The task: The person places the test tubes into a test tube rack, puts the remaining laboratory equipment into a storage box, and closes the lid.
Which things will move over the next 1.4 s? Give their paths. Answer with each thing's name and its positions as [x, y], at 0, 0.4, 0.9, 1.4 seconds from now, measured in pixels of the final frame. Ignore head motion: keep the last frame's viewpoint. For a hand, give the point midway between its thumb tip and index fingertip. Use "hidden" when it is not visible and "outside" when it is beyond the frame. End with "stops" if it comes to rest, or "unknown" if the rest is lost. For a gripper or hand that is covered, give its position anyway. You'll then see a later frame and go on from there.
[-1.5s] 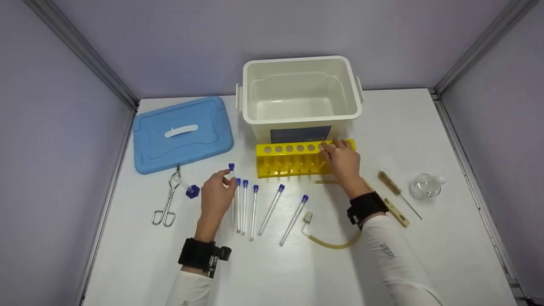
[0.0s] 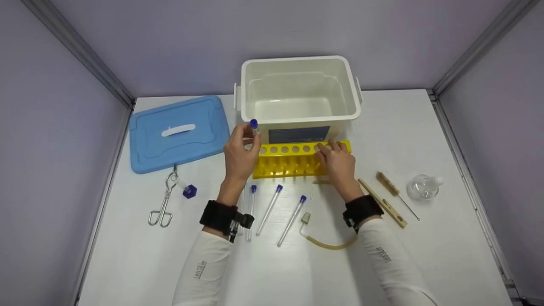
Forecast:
clear test tube with blue cap: [256, 139] [259, 140] [258, 148] [260, 154]
left hand: [258, 130] [262, 131] [262, 140] [265, 145]

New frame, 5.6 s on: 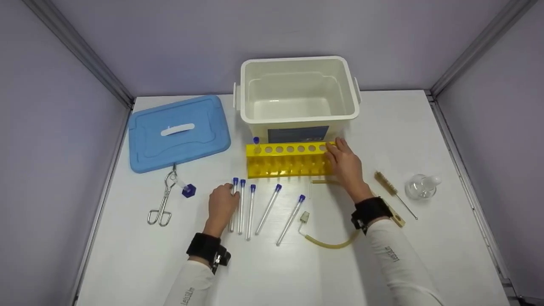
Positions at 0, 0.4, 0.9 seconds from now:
clear test tube with blue cap: [233, 205] [232, 204] [229, 194]
left hand: [237, 188] [236, 187] [234, 177]

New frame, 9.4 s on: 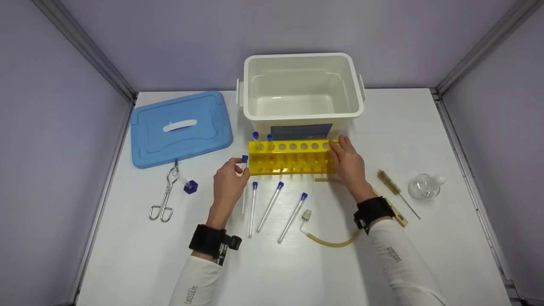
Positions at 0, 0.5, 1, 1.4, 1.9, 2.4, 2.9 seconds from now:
clear test tube with blue cap: [244, 184] [252, 171] [264, 159] [273, 151] [279, 141] [282, 140] [283, 144]
left hand: [247, 163] [255, 153] [267, 142] [275, 136] [284, 129] [288, 130] [287, 134]

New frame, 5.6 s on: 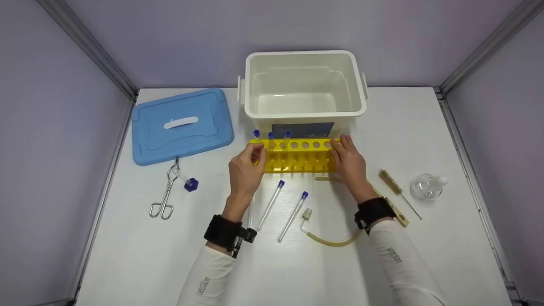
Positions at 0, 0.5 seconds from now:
left hand: [266, 147] [254, 162]

